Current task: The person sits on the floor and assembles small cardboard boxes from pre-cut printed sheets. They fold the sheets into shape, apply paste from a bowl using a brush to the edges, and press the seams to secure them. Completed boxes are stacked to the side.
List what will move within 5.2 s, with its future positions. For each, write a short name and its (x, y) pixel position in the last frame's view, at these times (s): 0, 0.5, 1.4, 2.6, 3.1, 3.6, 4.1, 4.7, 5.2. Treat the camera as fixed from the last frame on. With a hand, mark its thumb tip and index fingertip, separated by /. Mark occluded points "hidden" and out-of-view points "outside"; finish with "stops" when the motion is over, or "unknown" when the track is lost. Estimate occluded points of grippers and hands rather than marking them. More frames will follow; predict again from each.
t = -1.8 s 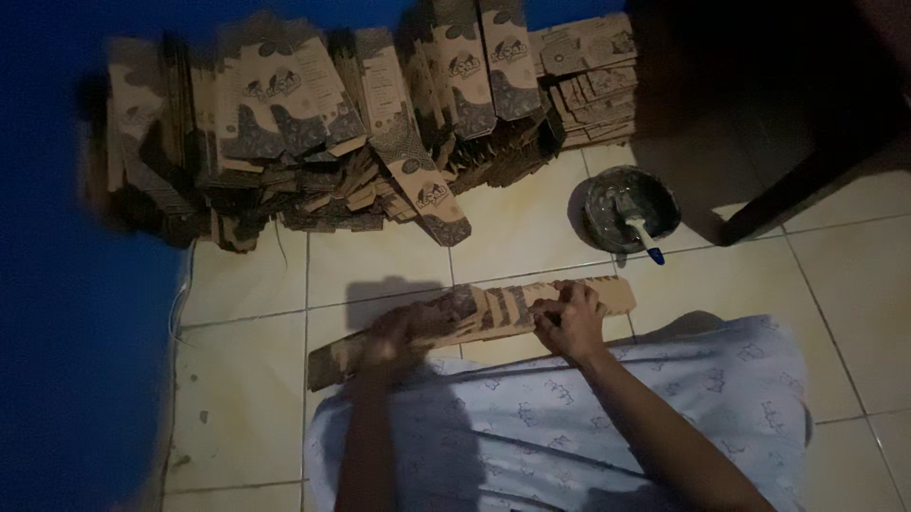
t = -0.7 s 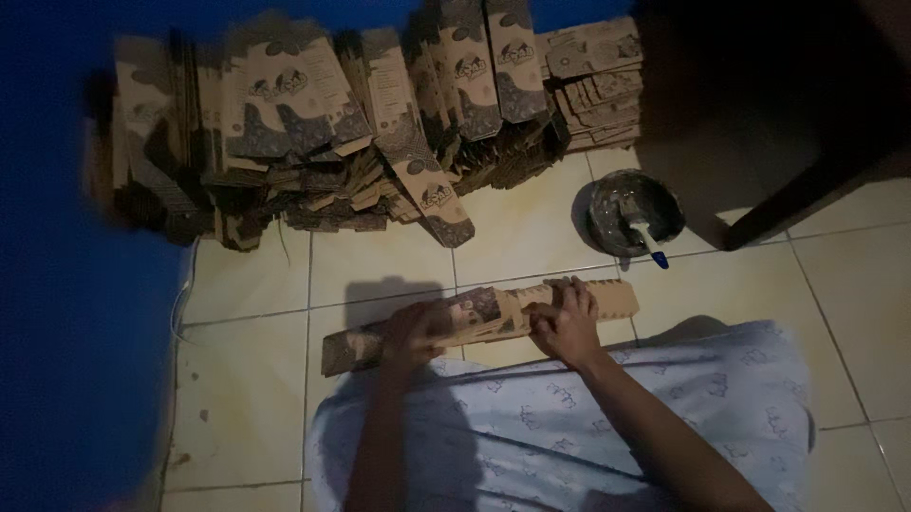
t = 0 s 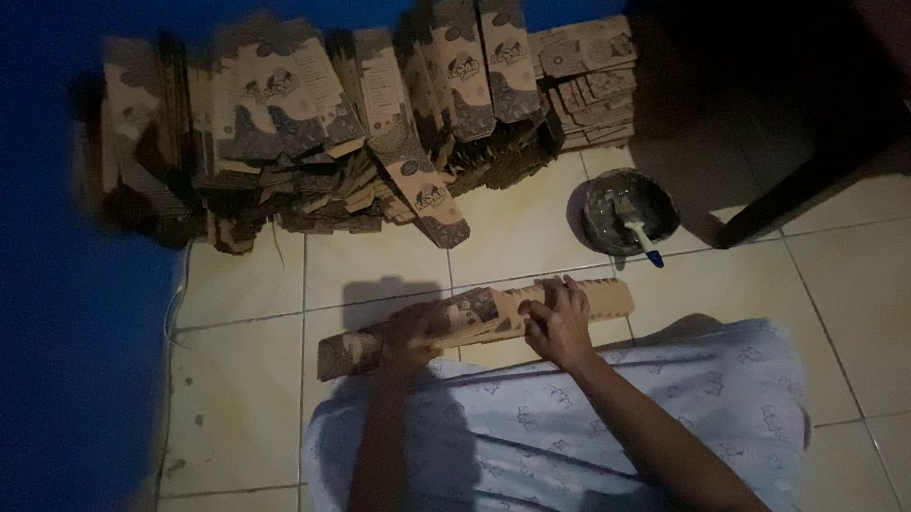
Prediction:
left hand: (442, 356)/(437, 307) (443, 357)/(444, 313) (383, 322)/(392, 325) (417, 351)/(411, 309) (424, 352)/(419, 308) (418, 360)/(419, 309) (419, 346)/(414, 310) (426, 351)/(413, 305) (401, 352)/(393, 316)
right hand: (530, 324)/(524, 309) (531, 326)/(517, 311) (528, 320)/(517, 309) (520, 324)/(519, 308) (520, 322)/(519, 309) (519, 324)/(516, 302) (511, 323)/(506, 312) (511, 329)/(498, 311) (504, 325)/(500, 315)

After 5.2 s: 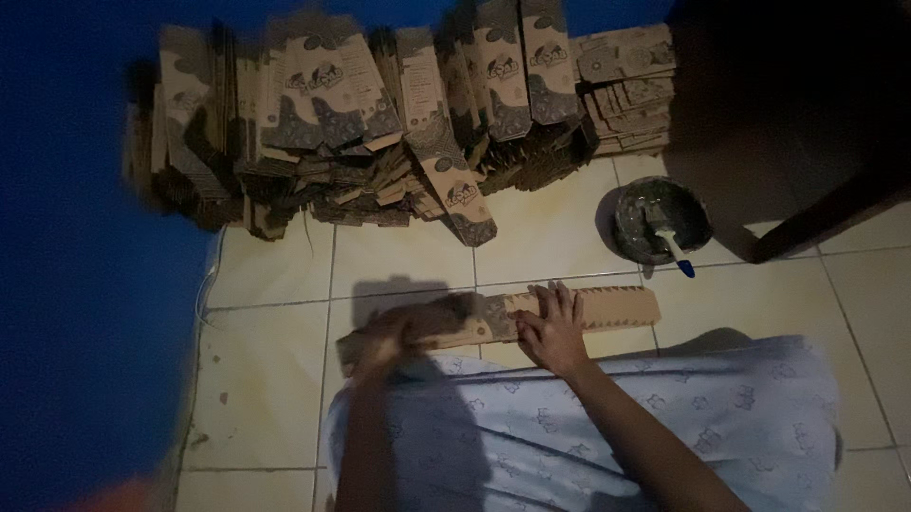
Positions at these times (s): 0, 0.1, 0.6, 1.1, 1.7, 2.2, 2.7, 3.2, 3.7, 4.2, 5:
white brush with blue tip: (672, 246) (672, 246) (672, 246) (672, 246) (672, 246) (672, 246) (672, 246) (677, 251) (722, 217) (578, 311) (524, 326)
left hand: (417, 349)/(410, 313) (435, 348)/(429, 308) (447, 362)/(439, 312) (455, 346)/(457, 316) (460, 354)/(457, 319) (463, 348)/(466, 320) (479, 335)/(477, 312) (490, 334)/(484, 305) (490, 333)/(485, 303) (491, 327)/(482, 296) (491, 326)/(479, 296)
right hand: (521, 329)/(518, 319) (519, 329)/(518, 319) (517, 330)/(516, 314) (519, 331)/(517, 317) (517, 333)/(518, 314) (513, 333)/(510, 313) (515, 334)/(500, 316) (681, 261)/(705, 258) (730, 220)/(731, 219) (595, 311)/(592, 309) (547, 334)/(547, 328)

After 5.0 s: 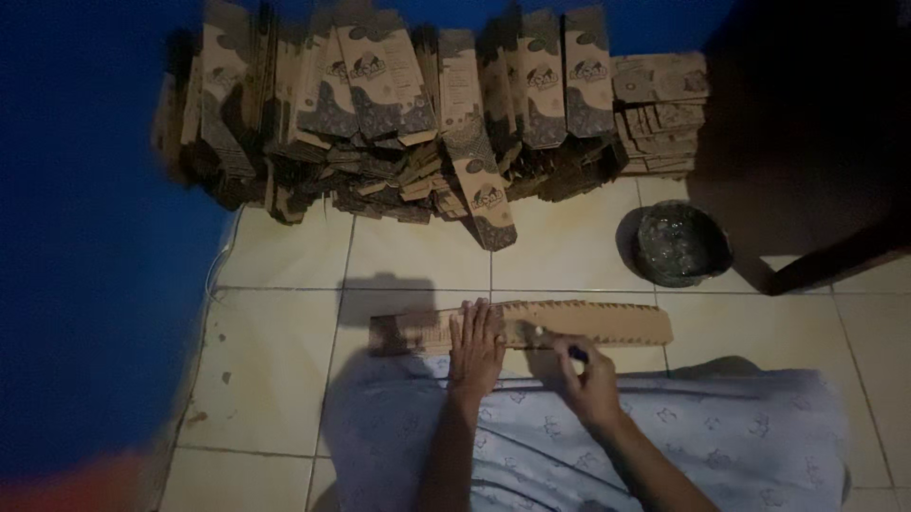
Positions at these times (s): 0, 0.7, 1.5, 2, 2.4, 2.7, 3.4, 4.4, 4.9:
white brush with blue tip: (549, 340) (552, 325) (594, 335) (630, 345) (567, 341) (644, 336) (580, 333) (600, 340) (604, 340)
right hand: (560, 351)/(560, 344) (563, 331)/(561, 326) (597, 345)/(594, 337) (634, 345)/(636, 339) (575, 351)/(573, 339) (643, 344)/(646, 333) (586, 337)/(589, 330) (604, 351)/(599, 344) (607, 353)/(609, 340)

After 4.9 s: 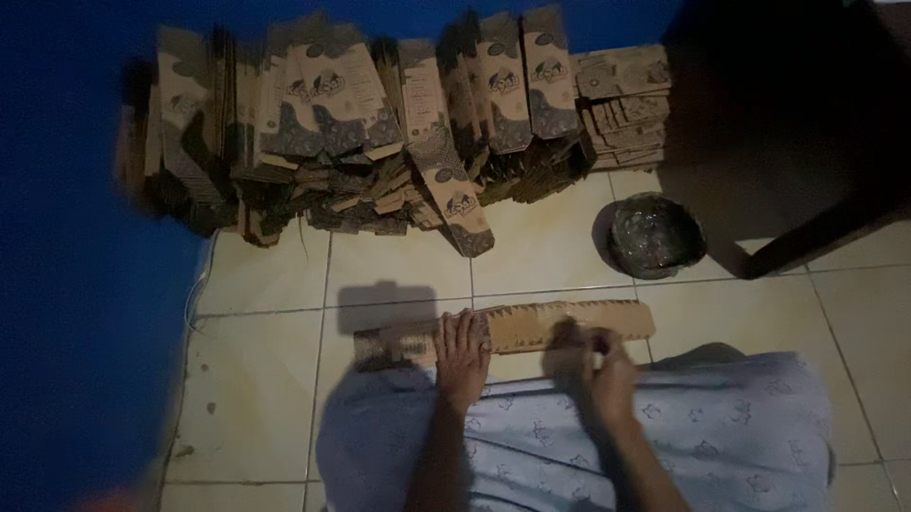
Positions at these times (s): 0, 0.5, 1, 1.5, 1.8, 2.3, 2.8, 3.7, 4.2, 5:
white brush with blue tip: (584, 336) (604, 328) (694, 247) (686, 253) (713, 269) (665, 315) (644, 326) (639, 328) (656, 323) (656, 322)
right hand: (591, 347)/(592, 335) (614, 329)/(613, 328) (710, 240)/(713, 245) (702, 249)/(703, 253) (732, 264)/(730, 269) (676, 316)/(678, 316) (652, 324)/(655, 321) (650, 332)/(652, 326) (666, 326)/(669, 324) (664, 320)/(664, 319)

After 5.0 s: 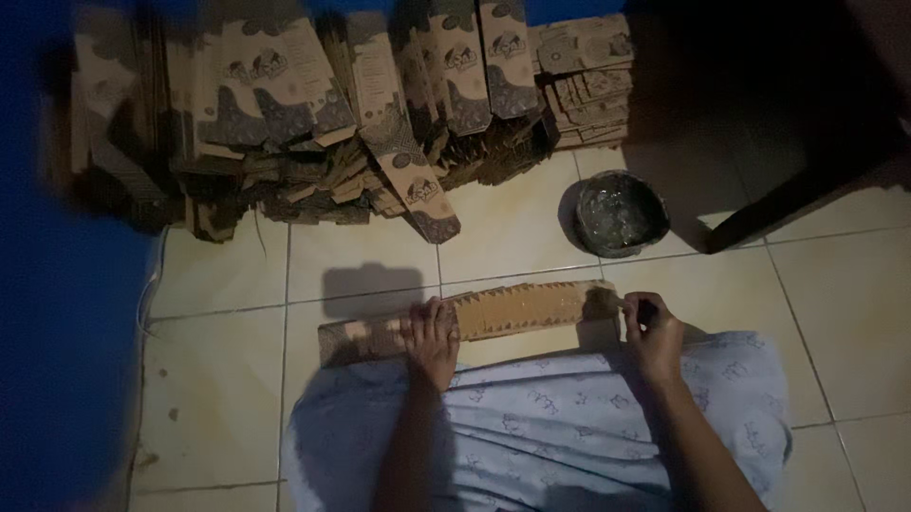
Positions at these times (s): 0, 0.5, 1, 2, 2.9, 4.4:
fanned stack of cardboard sheets: (467, 316) (465, 316) (464, 315) (465, 314) (465, 314) (432, 280)
white brush with blue tip: (622, 303) (651, 305) (641, 303) (642, 313) (653, 242) (650, 249)
left hand: (453, 331)/(442, 302) (453, 332)/(439, 301) (452, 331)/(439, 300) (452, 329)/(439, 300) (455, 333)/(441, 308) (501, 333)/(489, 285)
right hand: (629, 301)/(630, 300) (666, 298)/(668, 300) (654, 291)/(657, 295) (657, 302)/(658, 302) (672, 248)/(667, 246) (507, 325)/(504, 319)

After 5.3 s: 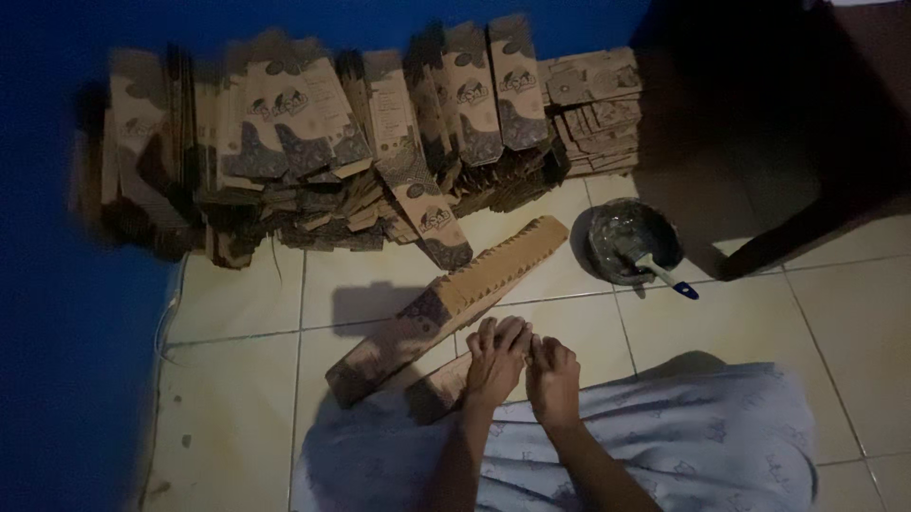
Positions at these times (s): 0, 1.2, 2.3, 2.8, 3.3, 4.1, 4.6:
printed cardboard box sheet: (467, 375) (469, 377) (510, 367) (510, 367) (510, 367) (510, 367) hidden
left hand: (521, 357)/(527, 327) (518, 359)/(520, 329) (527, 352)/(534, 309) (539, 353)/(542, 326) (540, 358)/(541, 326) (482, 324)/(475, 305) (509, 365)/(494, 296)
right hand: (531, 363)/(535, 334) (531, 373)/(535, 348) (548, 360)/(551, 337) (545, 359)/(552, 332) (545, 356)/(551, 333) (569, 363)/(566, 341) (552, 348)/(546, 340)

